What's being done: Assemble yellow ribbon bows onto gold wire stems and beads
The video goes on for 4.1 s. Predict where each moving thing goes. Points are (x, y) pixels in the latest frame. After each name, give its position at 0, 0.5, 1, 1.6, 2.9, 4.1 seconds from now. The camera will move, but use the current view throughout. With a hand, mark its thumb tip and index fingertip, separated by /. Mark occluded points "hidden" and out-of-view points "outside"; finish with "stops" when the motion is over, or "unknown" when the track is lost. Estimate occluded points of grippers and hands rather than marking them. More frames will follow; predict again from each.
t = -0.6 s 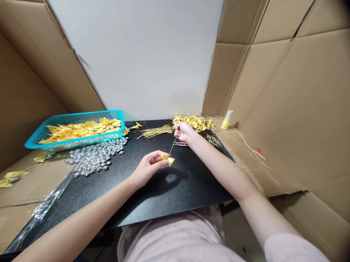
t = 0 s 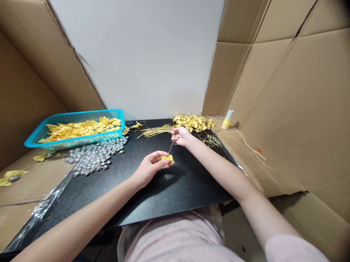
yellow ribbon bow with silver bead and string: (168, 159) (169, 162) (170, 160) (167, 161) (169, 173) (170, 158)
left hand: (171, 161)/(169, 157) (173, 165)/(170, 160) (173, 164)/(170, 158) (173, 165)/(167, 160) (168, 171)/(165, 175) (168, 160)/(168, 166)
right hand: (172, 132)/(174, 128) (172, 133)/(172, 131) (170, 140)/(168, 142) (172, 161)/(172, 161) (172, 170)/(171, 171) (170, 159)/(170, 157)

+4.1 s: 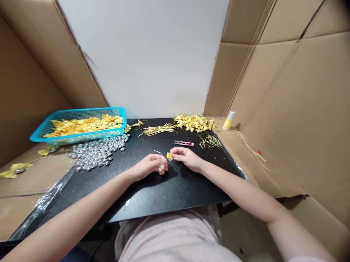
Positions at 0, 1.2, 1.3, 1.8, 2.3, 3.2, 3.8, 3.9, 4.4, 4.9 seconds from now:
yellow ribbon bow with silver bead and string: (170, 156) (173, 169) (173, 171) (173, 169) (176, 171) stops
gold wire stem: hidden hidden hidden hidden hidden hidden hidden (146, 133) (160, 143) (169, 138)
left hand: (168, 159)/(167, 165) (174, 166)/(170, 158) (173, 167)/(169, 160) (172, 170)/(171, 171) (174, 171)/(179, 169) (172, 169)/(179, 166) (149, 139)/(148, 137) (149, 139)/(148, 143) (153, 142)/(152, 149) (166, 143)/(165, 147)
right hand: (170, 157)/(170, 156) (165, 155)/(167, 156) (166, 146)/(166, 149) (165, 140)/(165, 142) (161, 144)/(165, 144) (158, 132)/(159, 132) (151, 134)/(151, 133) (149, 136)/(149, 136) (168, 143)/(169, 144) (172, 145)/(176, 152)

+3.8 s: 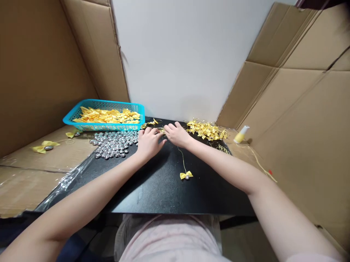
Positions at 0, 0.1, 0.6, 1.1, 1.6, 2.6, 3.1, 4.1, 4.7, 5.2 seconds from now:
gold wire stem: hidden (163, 132) (174, 144) (184, 141) (182, 146) (182, 149) (182, 150) (183, 154) stops
left hand: (165, 139)/(163, 137) (165, 139)/(162, 143) (169, 143)/(166, 149) (181, 146)/(178, 149) (179, 147)/(176, 150) (182, 150)/(177, 151) (183, 151)/(178, 151) (182, 152)/(180, 157) stops
right hand: (167, 134)/(166, 134) (166, 136)/(165, 136) (181, 146)/(181, 147) (186, 148)/(189, 156) (183, 153)/(184, 153) (186, 151)/(189, 149) stops

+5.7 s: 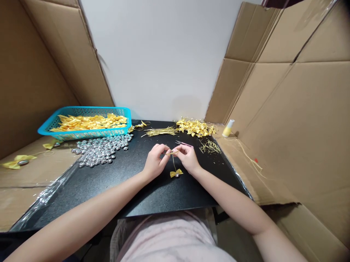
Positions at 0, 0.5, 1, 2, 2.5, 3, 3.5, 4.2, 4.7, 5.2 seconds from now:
yellow ribbon bow with silver bead and string: (176, 173) (177, 170) (175, 156) (174, 152) (174, 152) (172, 152) (171, 151) (169, 153) (164, 144) (165, 117)
gold wire stem: (171, 153) (175, 152) (178, 151) (179, 150) (178, 150) hidden hidden (170, 146) (159, 139) (154, 117)
left hand: (170, 151)/(169, 156) (178, 174)/(172, 172) (175, 155)/(170, 160) (177, 155)/(175, 156) (176, 155)/(174, 156) (177, 155)/(174, 155) (173, 153)/(169, 158) (173, 154)/(169, 157) (166, 146)/(164, 147) (164, 123)/(163, 122)
right hand: (172, 151)/(173, 153) (177, 152)/(177, 154) (177, 152)/(175, 154) (175, 152)/(174, 153) (175, 152)/(174, 153) (174, 152)/(174, 154) (173, 152)/(175, 157) (172, 151)/(172, 154) (182, 146)/(181, 150) (197, 119)/(197, 122)

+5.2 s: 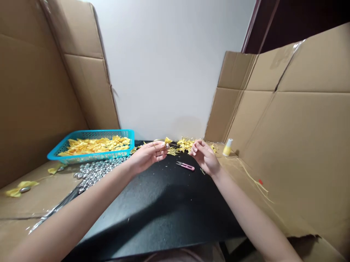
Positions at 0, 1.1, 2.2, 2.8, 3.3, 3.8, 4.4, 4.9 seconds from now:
yellow ribbon bow with silver bead and string: (167, 142) (182, 126) (182, 127) (184, 129) (185, 132) (187, 130) (186, 128) (186, 131)
gold wire stem: (157, 140) (169, 117) (170, 118) (171, 120) (170, 123) (172, 123) (172, 118) (171, 125)
left hand: (166, 146)/(165, 145) (177, 128)/(178, 131) (178, 130)/(179, 131) (180, 131)/(179, 133) (181, 135)/(179, 135) (185, 133)/(183, 135) (184, 131)/(183, 132) (184, 133)/(181, 136)
right hand: (196, 142)/(197, 145) (194, 133)/(192, 136) (190, 133)/(189, 137) (192, 133)/(191, 138) (193, 135)/(192, 139) (190, 134)/(190, 138) (192, 132)/(192, 137) (194, 134)/(193, 139)

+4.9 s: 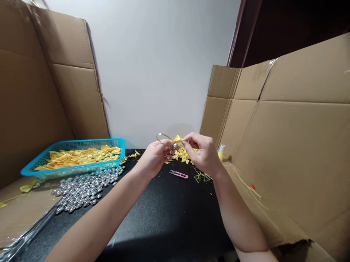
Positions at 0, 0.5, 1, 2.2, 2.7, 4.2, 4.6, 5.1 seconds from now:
yellow ribbon bow with silver bead and string: (177, 140) (179, 140) (171, 139) (174, 143) (171, 145) (174, 137) stops
gold wire stem: (162, 135) (166, 135) (175, 134) (170, 139) (168, 143) (167, 132) (168, 128) (171, 131)
right hand: (184, 143)/(184, 148) (181, 141)/(179, 146) (176, 141)/(175, 138) (197, 130)/(192, 127) (187, 131)/(183, 129) (179, 145)/(178, 148) stops

